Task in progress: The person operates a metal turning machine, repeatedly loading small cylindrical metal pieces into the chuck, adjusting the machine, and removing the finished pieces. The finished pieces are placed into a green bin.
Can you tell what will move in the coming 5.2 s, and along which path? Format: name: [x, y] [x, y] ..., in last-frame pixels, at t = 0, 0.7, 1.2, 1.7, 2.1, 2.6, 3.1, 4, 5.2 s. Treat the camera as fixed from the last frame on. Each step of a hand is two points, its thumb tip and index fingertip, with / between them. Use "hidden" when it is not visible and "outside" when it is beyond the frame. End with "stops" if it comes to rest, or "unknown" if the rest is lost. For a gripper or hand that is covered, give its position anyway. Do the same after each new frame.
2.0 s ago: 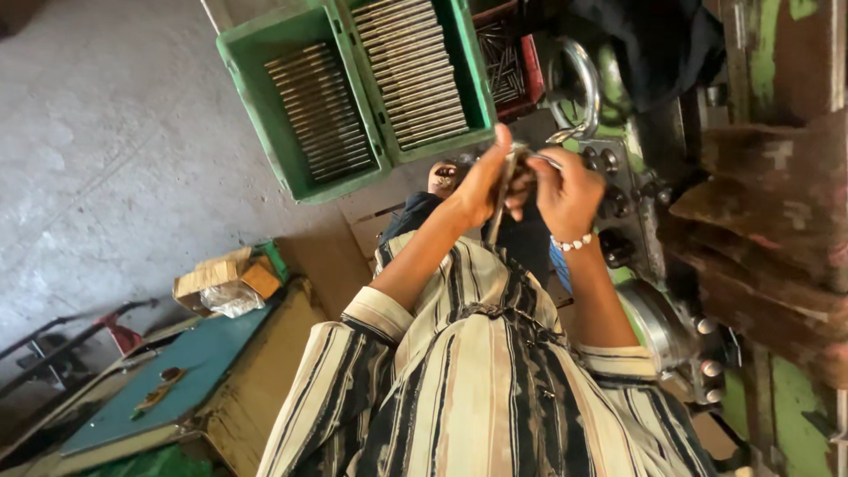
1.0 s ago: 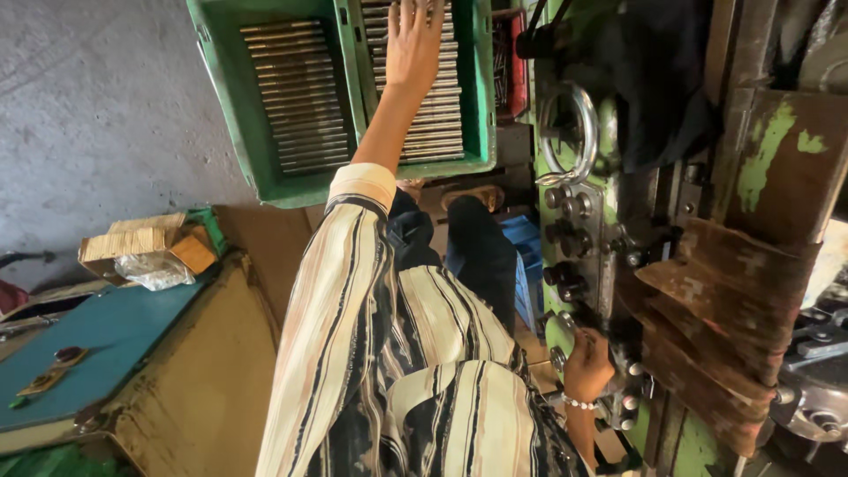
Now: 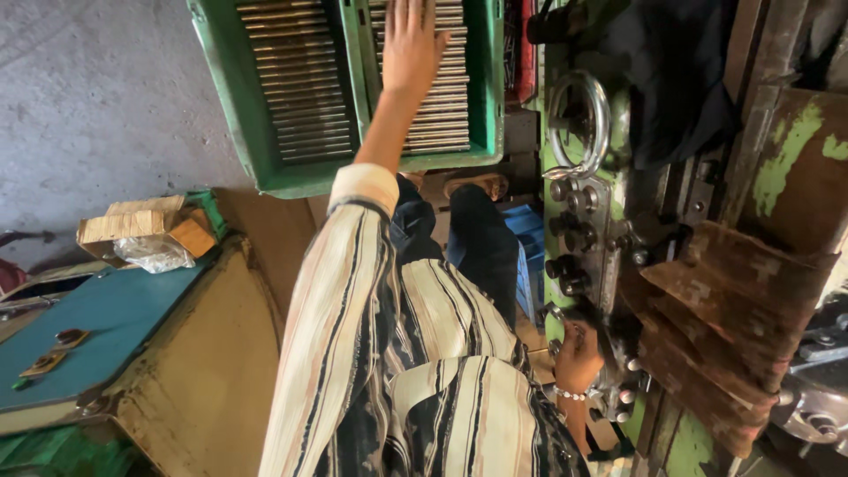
steel rod: hidden hidden hidden [442, 189] [718, 298] [806, 416] outside outside [825, 192]
steel rod: hidden hidden hidden hidden hidden hidden outside outside [815, 199]
small metal driving dog clamp: [556, 315] [556, 310] [554, 314] [557, 261] [775, 310] [816, 420] outside outside [841, 161]
small metal driving dog clamp: hidden hidden hidden hidden hidden hidden outside outside [832, 162]
tailstock lever with black knob: hidden hidden hidden hidden hidden hidden outside outside [840, 357]
left hand: [445, 30]/outside [318, 92]/[324, 40] unknown
right hand: [569, 325]/[574, 324] [567, 318]/[572, 317] [565, 326]/[570, 325] [570, 271]/[572, 269] [710, 309]/[729, 315] [741, 368]/[713, 374] outside outside [824, 370]/[822, 379]

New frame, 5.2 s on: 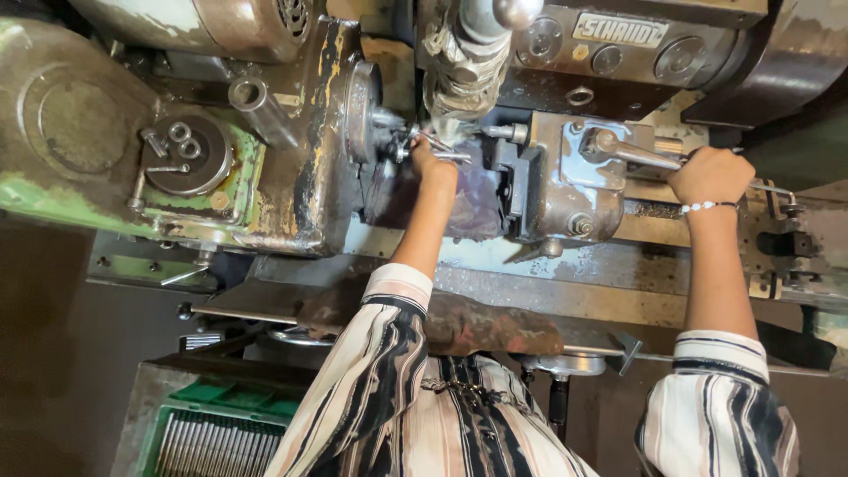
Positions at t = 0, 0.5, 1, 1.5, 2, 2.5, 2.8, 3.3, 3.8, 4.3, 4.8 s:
steel rod: [437, 148] [443, 128] [453, 130] [444, 131] [444, 131] [444, 131] [444, 131] hidden hidden hidden hidden
steel rod: [444, 155] [443, 139] [444, 137] [370, 210] [207, 441] outside outside outside outside outside outside
small metal driving dog clamp: [415, 136] [411, 156] [416, 150] [374, 190] [224, 412] [277, 443] [276, 467] outside outside [275, 474] [424, 452]
tailstock lever with black knob: [656, 159] [656, 158] [654, 164] [676, 183] stops
left hand: [415, 122]/[420, 121] [414, 124]/[419, 124] [413, 126]/[419, 125] [395, 207]/[367, 200] [244, 394]/[235, 405] [297, 420]/[294, 436] [296, 446]/[283, 465] [298, 473]/outside outside [291, 437]/[316, 440] [277, 429]/[255, 414]
right hand: [684, 169]/[699, 172] [682, 170]/[700, 169] [675, 176]/[710, 168] [573, 336]/[580, 332] [479, 349]/[476, 336] [317, 403]/[319, 419] [328, 411]/[329, 428] [329, 426]/[328, 441] [312, 440]/[317, 455] [288, 463]/[289, 458] [460, 419]/[465, 417]

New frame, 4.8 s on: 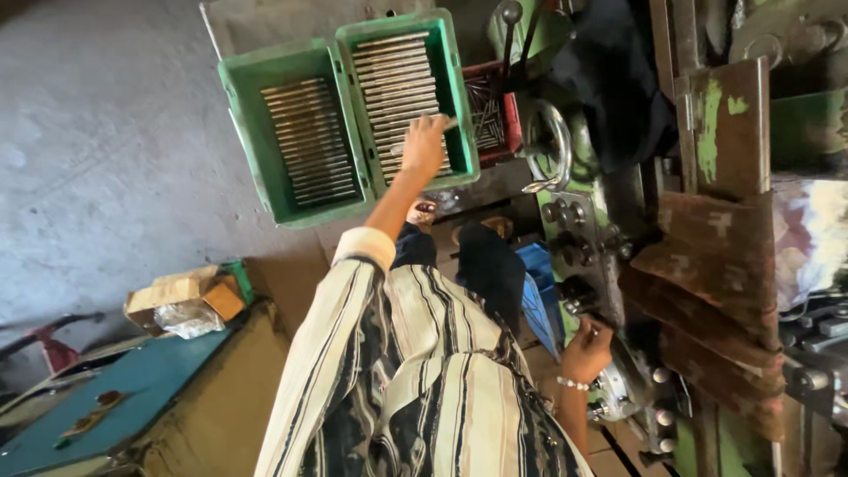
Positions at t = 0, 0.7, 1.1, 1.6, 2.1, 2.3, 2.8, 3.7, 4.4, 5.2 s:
steel rod: [424, 135] [426, 169] [413, 167] [413, 167] [413, 167] [413, 167] hidden hidden hidden hidden
steel rod: hidden hidden hidden hidden [331, 171] [318, 143] [557, 260] [612, 320] [701, 361] [683, 339]
small metal driving dog clamp: [578, 313] [554, 329] [539, 328] [523, 325] [535, 336] [522, 319] [602, 243] [610, 313] [675, 337] [734, 326]
left hand: [437, 150]/[445, 119] [433, 173]/[436, 172] [356, 146]/[358, 130] [358, 159]/[360, 157] [337, 165]/[341, 161] [324, 142]/[329, 136] [595, 248]/[595, 251] [621, 332]/[623, 305] [722, 374]/[704, 350] [751, 348]/[718, 337]
right hand: [585, 319]/[590, 323] [564, 331]/[570, 336] [554, 331]/[560, 335] [542, 339]/[547, 343] [545, 336]/[550, 340] [533, 317]/[539, 319] [615, 268]/[621, 272] [624, 341]/[602, 339] [659, 365]/[637, 366] [725, 354]/[743, 363]

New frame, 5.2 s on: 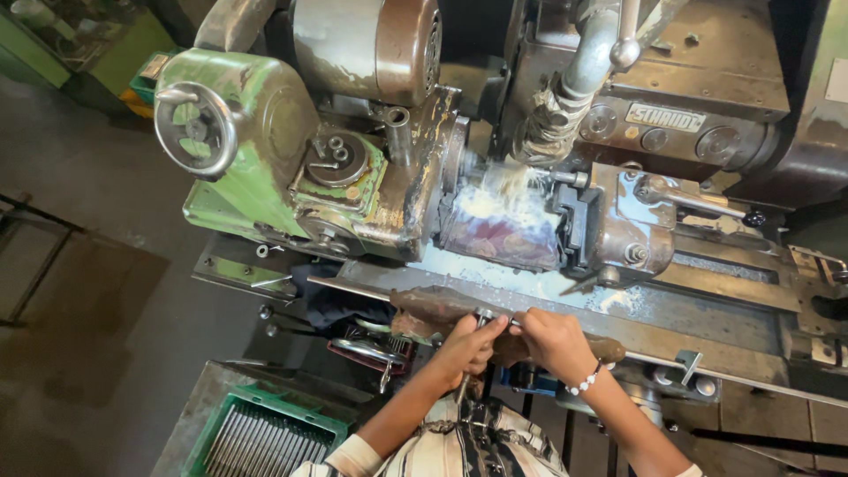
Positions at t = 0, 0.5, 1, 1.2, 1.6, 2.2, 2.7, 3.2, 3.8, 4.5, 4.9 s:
steel rod: hidden [522, 173] [522, 173] [522, 173] [522, 173] [522, 188] [519, 200] [513, 193] [517, 191] [495, 217] [314, 389]
steel rod: [470, 360] [482, 330] [502, 282] [512, 267] [526, 242] [525, 195] [521, 190] [520, 184] [523, 183] [534, 176] [534, 176]
small metal driving dog clamp: hidden [492, 172] [492, 172] [492, 172] [492, 172] [490, 180] [488, 191] [480, 196] [492, 196] [504, 204] [316, 384]
small metal driving dog clamp: [486, 317] [494, 289] [505, 264] [514, 252] [526, 201] [493, 191] [499, 180] [491, 179] [490, 179] [502, 172] [502, 172]
tailstock lever with black knob: [702, 203] [702, 203] [702, 203] [702, 203] [702, 203] [687, 218] [695, 203] [696, 207] [692, 212] [707, 208] [707, 208]
left hand: [501, 319]/[493, 330] [525, 301]/[530, 309] [533, 273]/[516, 291] [545, 264]/[526, 281] [535, 213]/[534, 217] [517, 171]/[518, 171] [502, 181]/[504, 182] [494, 179]/[497, 178] [496, 178]/[497, 178] [507, 219]/[497, 210] [337, 370]/[325, 375]
right hand: [515, 330]/[525, 323] [536, 307]/[535, 300] [537, 272]/[568, 290] [552, 264]/[577, 293] [679, 237]/[674, 254] [714, 249]/[729, 249] [722, 226]/[736, 226] [727, 228]/[743, 228] [717, 241]/[732, 243] [651, 389]/[651, 391] [554, 367]/[557, 368]

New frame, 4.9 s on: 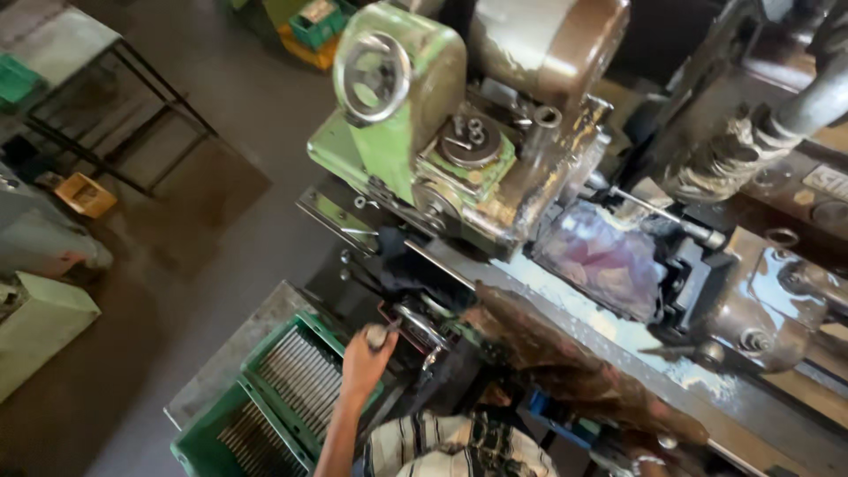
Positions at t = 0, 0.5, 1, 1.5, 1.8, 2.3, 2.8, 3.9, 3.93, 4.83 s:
steel rod: [375, 339] [381, 381] [364, 410] [373, 430] [371, 439] [377, 434] [345, 375] hidden hidden hidden
small metal driving dog clamp: [378, 335] [389, 374] [377, 399] [383, 420] [384, 424] [380, 394] [502, 428] [497, 471] [494, 469] [403, 407]
left hand: [399, 329]/[386, 329] [411, 367]/[399, 380] [397, 393]/[382, 407] [404, 415]/[380, 423] [396, 422]/[380, 427] [386, 373]/[392, 395] [364, 375]/[361, 357] [334, 429]/[341, 421] [334, 428]/[342, 419] [356, 398]/[366, 385]
right hand: [603, 401]/[605, 403] [437, 358]/[433, 371] [430, 387]/[420, 396] [427, 397]/[419, 409] [415, 398]/[421, 421] [391, 393]/[395, 387] [526, 422]/[532, 423] [542, 475]/[548, 474] [541, 475]/[547, 475] [441, 408]/[446, 404]

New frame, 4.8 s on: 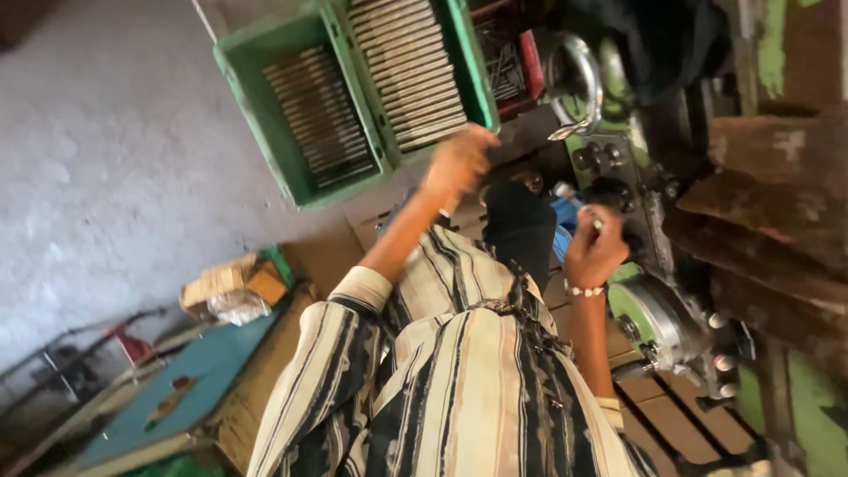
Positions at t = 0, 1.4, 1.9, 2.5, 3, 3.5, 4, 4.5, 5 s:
steel rod: [464, 162] [612, 242] [601, 257] [563, 296] [594, 254] [554, 259] [673, 241] outside outside
small metal driving dog clamp: [570, 196] [613, 237] [607, 258] [562, 291] [620, 266] [629, 247] [778, 229] outside outside
left hand: [485, 149]/[497, 137] [618, 244]/[623, 228] [600, 266]/[616, 250] [547, 309]/[563, 312] [612, 262]/[610, 250] [608, 242]/[597, 245] [726, 225]/[696, 227] outside outside
right hand: [587, 210]/[593, 209] [628, 258]/[607, 256] [625, 277]/[605, 283] [561, 294]/[551, 315] [637, 312]/[650, 311] [649, 294]/[664, 293] [813, 302]/outside outside outside

